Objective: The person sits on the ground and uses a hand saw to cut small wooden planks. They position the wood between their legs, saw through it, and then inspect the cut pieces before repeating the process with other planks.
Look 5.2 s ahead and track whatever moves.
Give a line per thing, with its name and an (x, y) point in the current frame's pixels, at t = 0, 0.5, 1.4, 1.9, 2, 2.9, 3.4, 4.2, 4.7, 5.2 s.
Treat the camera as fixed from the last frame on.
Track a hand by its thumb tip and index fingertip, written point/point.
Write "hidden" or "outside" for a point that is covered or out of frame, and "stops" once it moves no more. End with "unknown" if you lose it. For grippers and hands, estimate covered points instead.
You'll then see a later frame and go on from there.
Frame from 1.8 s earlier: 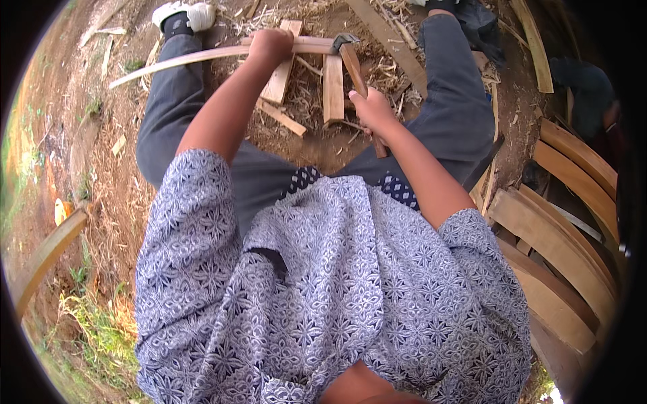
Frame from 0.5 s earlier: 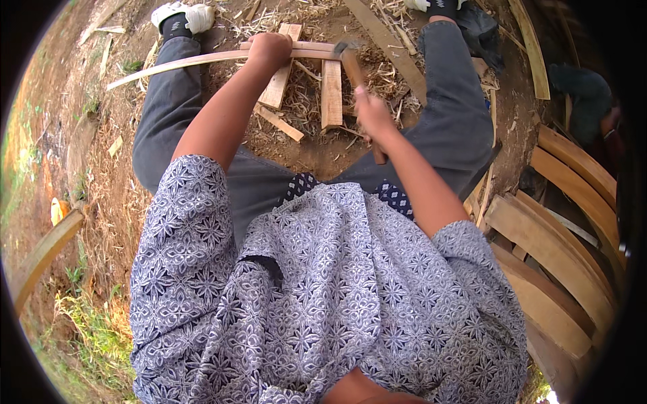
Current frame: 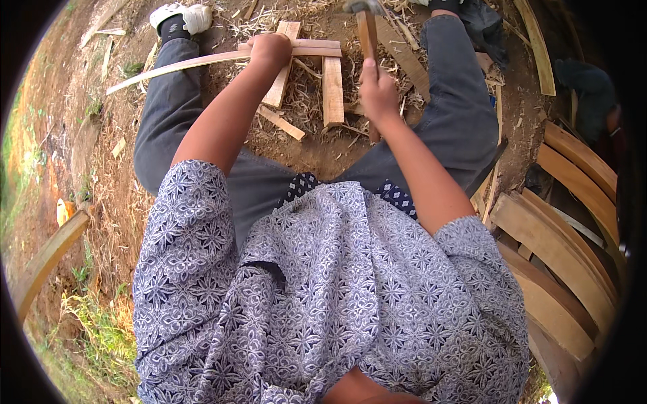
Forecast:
claw hammer with wooden handle: (369, 50) (358, 73) (514, 108) (463, 157) (465, 155) (486, 131) (333, 85) (338, 64) (338, 72) (335, 75)
long curved wooden strip: (220, 58) (216, 55) (199, 49) (182, 114) (184, 125) (217, 119) (218, 127) (225, 114) (223, 121) (224, 122)
wooden block with short slats nailed on: (333, 75) (330, 74) (337, 67) (306, 77) (305, 82) (310, 79) (311, 75) (317, 71) (315, 76) (316, 77)
left hand: (279, 48)/(274, 43) (263, 37)/(244, 41) (254, 22)/(238, 32) (222, 74)/(210, 86) (222, 86)/(216, 94) (276, 63)/(268, 69) (278, 61)/(274, 65) (269, 60)/(272, 67) (271, 66)/(273, 68) (273, 67)/(273, 71)
right hand: (365, 60)/(359, 81) (360, 86)/(355, 110) (516, 116)/(492, 116) (454, 176)/(444, 178) (440, 173)/(439, 170) (475, 143)/(463, 134) (326, 99)/(336, 100) (330, 72)/(337, 82) (337, 82)/(343, 90) (332, 86)/(338, 90)

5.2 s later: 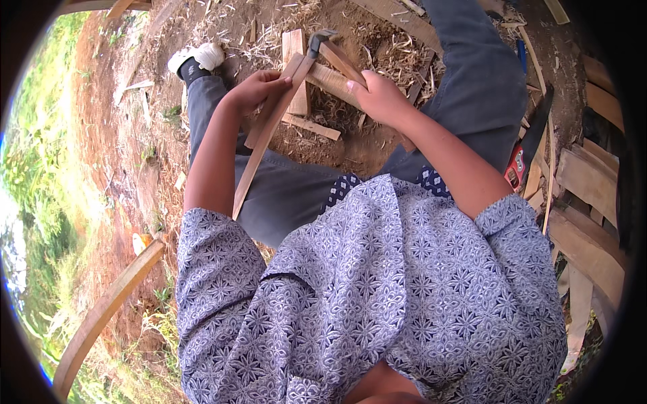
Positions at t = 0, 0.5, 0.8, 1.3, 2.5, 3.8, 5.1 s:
claw hammer with wooden handle: (349, 71) (346, 69) (350, 75) (524, 88) (487, 128) hidden hidden
long curved wooden strip: (263, 141) (264, 143) (264, 138) (252, 153) (248, 112) (235, 80) (231, 83)
wooden block with short slats nailed on: (328, 80) (327, 81) (326, 79) (331, 82) (376, 57) (349, 26) (354, 29)
left hand: (290, 81)/(294, 83) (292, 81)/(294, 88) (291, 81)/(292, 84) (260, 114)/(265, 125) (295, 62)/(293, 76) (265, 45)/(252, 54) (265, 60)/(248, 50)
right hand: (349, 82)/(359, 84) (346, 84)/(357, 82) (349, 88)/(361, 83) (518, 90)/(507, 89) (485, 157)/(490, 154) (510, 151)/(522, 148) (509, 155)/(522, 154)

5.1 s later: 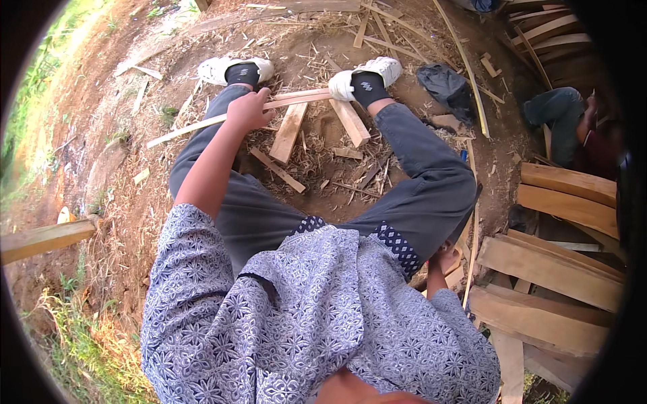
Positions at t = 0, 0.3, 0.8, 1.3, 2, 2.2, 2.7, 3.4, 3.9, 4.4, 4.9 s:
hand saw with red handle: (461, 224) (459, 227) (509, 227) (364, 115) (360, 114) (336, 125) (306, 123) (329, 150) (305, 120) (314, 138) (309, 130)
left hand: (272, 110)/(263, 96) (259, 110)/(252, 108) (260, 111)/(264, 95) (261, 113)/(271, 100) (267, 113)/(271, 99) (265, 112)/(260, 102) (270, 111)/(262, 109) stops
right hand: (435, 241)/(447, 241) (427, 248)/(434, 251) (511, 242)/(506, 241) (418, 153)/(410, 149) (402, 148)/(395, 146) (372, 155)/(372, 161) (334, 153)/(337, 160) (359, 191)/(361, 197) (328, 154)/(330, 159) (344, 176)/(346, 183) (338, 168)/(339, 175)

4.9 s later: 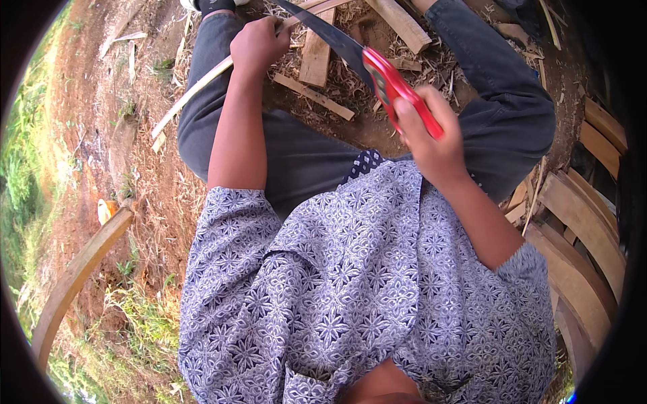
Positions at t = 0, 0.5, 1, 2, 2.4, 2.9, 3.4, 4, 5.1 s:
hand saw with red handle: (356, 58) (312, 13) (379, 63) (309, 17) (382, 67) (339, 42) (305, 17) (320, 26) (375, 69)
right hand: (401, 102)/(402, 109) (343, 37)/(352, 48) (427, 103)/(427, 110) (352, 28)/(356, 36) (443, 110)/(440, 116) (398, 71)/(400, 79) (349, 32)/(353, 39) (370, 48)/(373, 54) (433, 113)/(434, 118)

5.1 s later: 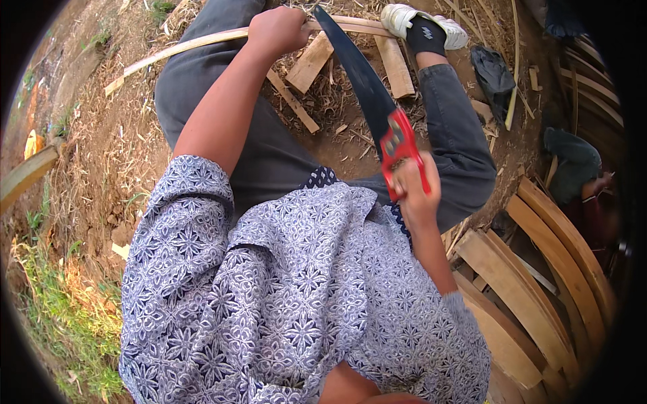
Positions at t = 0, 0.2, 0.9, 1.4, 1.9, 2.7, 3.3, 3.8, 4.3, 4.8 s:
hand saw with red handle: (372, 99) (369, 91) (383, 98) (374, 86) (352, 39) (351, 34) (337, 23) (362, 62) (425, 67) (512, 194)
long curved wooden strip: (249, 32) (249, 31) (249, 31) (247, 32) (254, 32) (258, 32) (258, 32) (255, 35) (203, 38) hidden
left hand: (309, 31)/(301, 25) (306, 30)/(299, 26) (307, 29)/(299, 25) (308, 30)/(299, 24) (311, 31)/(303, 27) (310, 37)/(305, 36) (311, 38)/(304, 36) (308, 34)/(298, 34) (291, 7)/(281, 4) unknown
right hand: (407, 154)/(404, 159) (401, 146)/(397, 147) (420, 148)/(414, 152) (411, 133)/(405, 139) (380, 69)/(377, 74) (390, 81)/(384, 84) (381, 65)/(378, 73) (397, 117)/(393, 118) (457, 133)/(448, 134) (498, 212)/(494, 207)

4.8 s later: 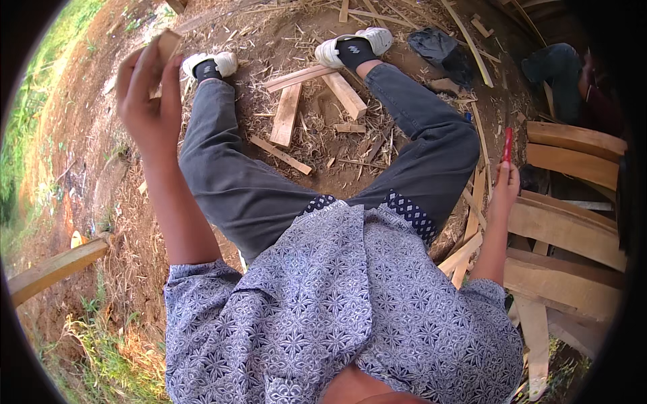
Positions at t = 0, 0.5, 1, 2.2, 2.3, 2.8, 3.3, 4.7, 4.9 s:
hand saw with red handle: (508, 139) (469, 183) (479, 174) hidden hidden hidden hidden hidden hidden
long curved wooden strip: (162, 50) (162, 42) (378, 61) (285, 104) (288, 104) stops
left hand: (181, 57)/(167, 39) (204, 50)/(172, 12) (384, 71)/(384, 59) (277, 111)/(264, 95) (281, 110)/(267, 96) (281, 100)/(268, 94) (278, 100)/(271, 88) (291, 106)/(279, 89) (291, 107)/(281, 87)
right hand: (506, 166)/(502, 163) (452, 200)/(458, 201) (455, 133)/(441, 126) (341, 87)/(347, 80) stops

